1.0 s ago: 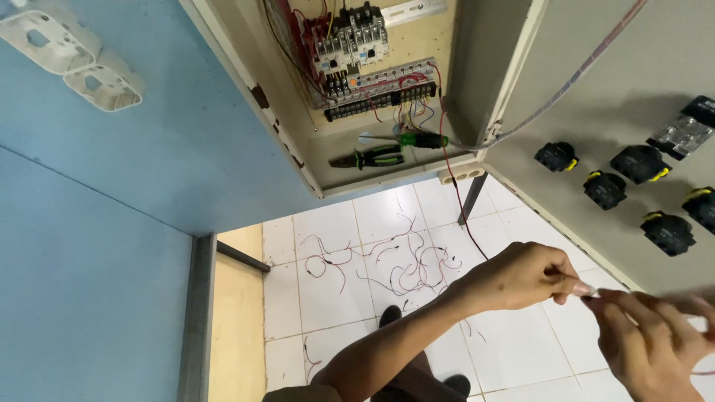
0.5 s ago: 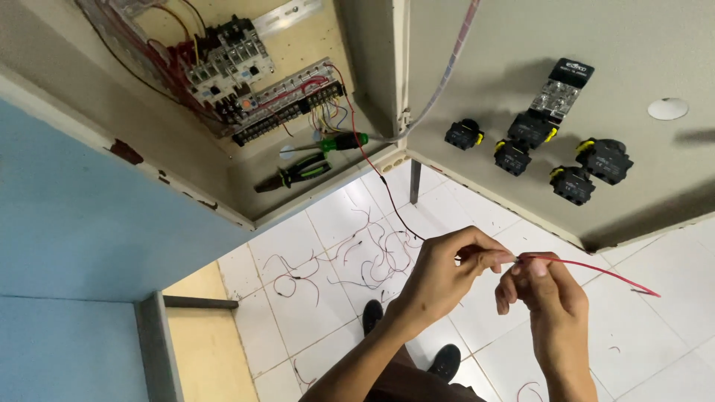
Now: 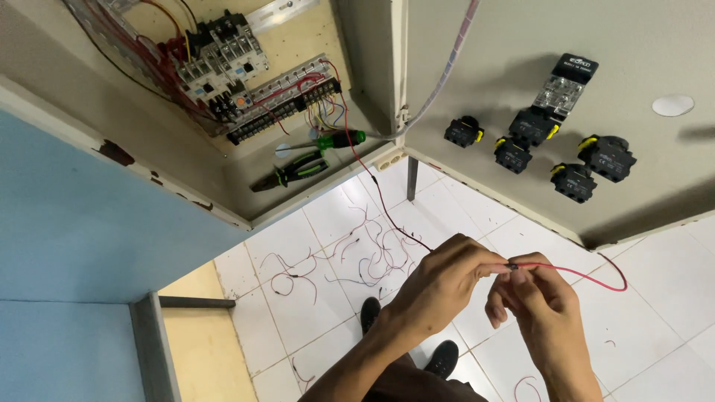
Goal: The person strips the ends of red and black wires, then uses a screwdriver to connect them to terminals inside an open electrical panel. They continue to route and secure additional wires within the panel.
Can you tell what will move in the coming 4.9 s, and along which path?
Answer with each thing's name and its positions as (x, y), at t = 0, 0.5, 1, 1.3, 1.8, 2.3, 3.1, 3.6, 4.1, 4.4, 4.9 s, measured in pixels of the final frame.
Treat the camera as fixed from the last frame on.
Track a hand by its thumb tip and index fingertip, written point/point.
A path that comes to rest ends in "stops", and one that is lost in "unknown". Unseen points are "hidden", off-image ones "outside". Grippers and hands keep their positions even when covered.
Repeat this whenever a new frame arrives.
long red wire with black taped splices: (378, 188) (378, 177) (335, 168) (332, 161) (298, 161) (301, 155) (319, 167) (315, 165) (310, 163) (305, 164) (319, 173)
short red wire piece: (587, 277) (530, 374) (406, 283) (477, 232) (446, 238) (424, 279) hidden hidden hidden hidden hidden
left hand: (488, 264)/(501, 260) (474, 284)/(485, 286) (398, 255)/(398, 255) (391, 208)/(403, 229) (361, 218)/(366, 224) (322, 240)/(335, 229) (341, 252)/(357, 244) unknown
right hand: (517, 271)/(512, 285) (522, 298)/(520, 314) (627, 314)/(611, 334) (469, 280)/(453, 258) (382, 232)/(381, 212) (392, 295)/(403, 276) (354, 284)/(369, 264) (511, 340)/(511, 318) unknown

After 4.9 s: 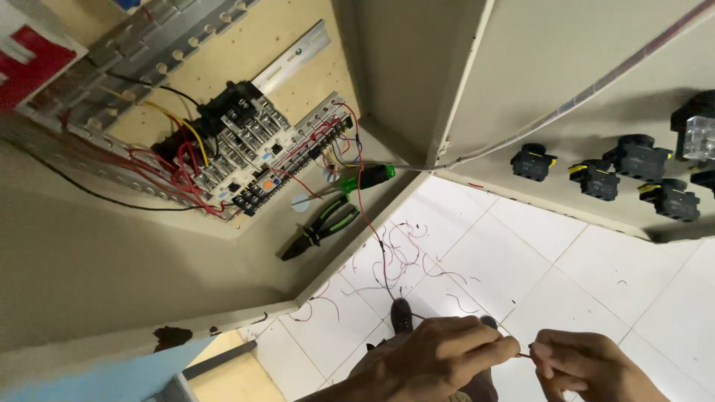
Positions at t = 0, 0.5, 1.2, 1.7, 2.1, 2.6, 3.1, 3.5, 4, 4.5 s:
long red wire with black taped splices: (382, 246) (432, 244) (509, 246) (544, 242) (550, 230) (556, 235) (560, 223) (548, 215) (550, 218) (539, 225)
left hand: outside/(513, 348) (577, 325)/(598, 324) (703, 309)/(712, 310) (657, 281)/outside (714, 274)/outside outside (697, 261)/outside (697, 262)/outside (697, 256)/outside (679, 263)/(711, 232)
right hand: (530, 342)/(552, 376) (671, 334)/(623, 309) (684, 310)/(693, 324) outside outside/(702, 308) outside outside (691, 252)/outside (706, 249)/(703, 251) (698, 242)/(697, 253)

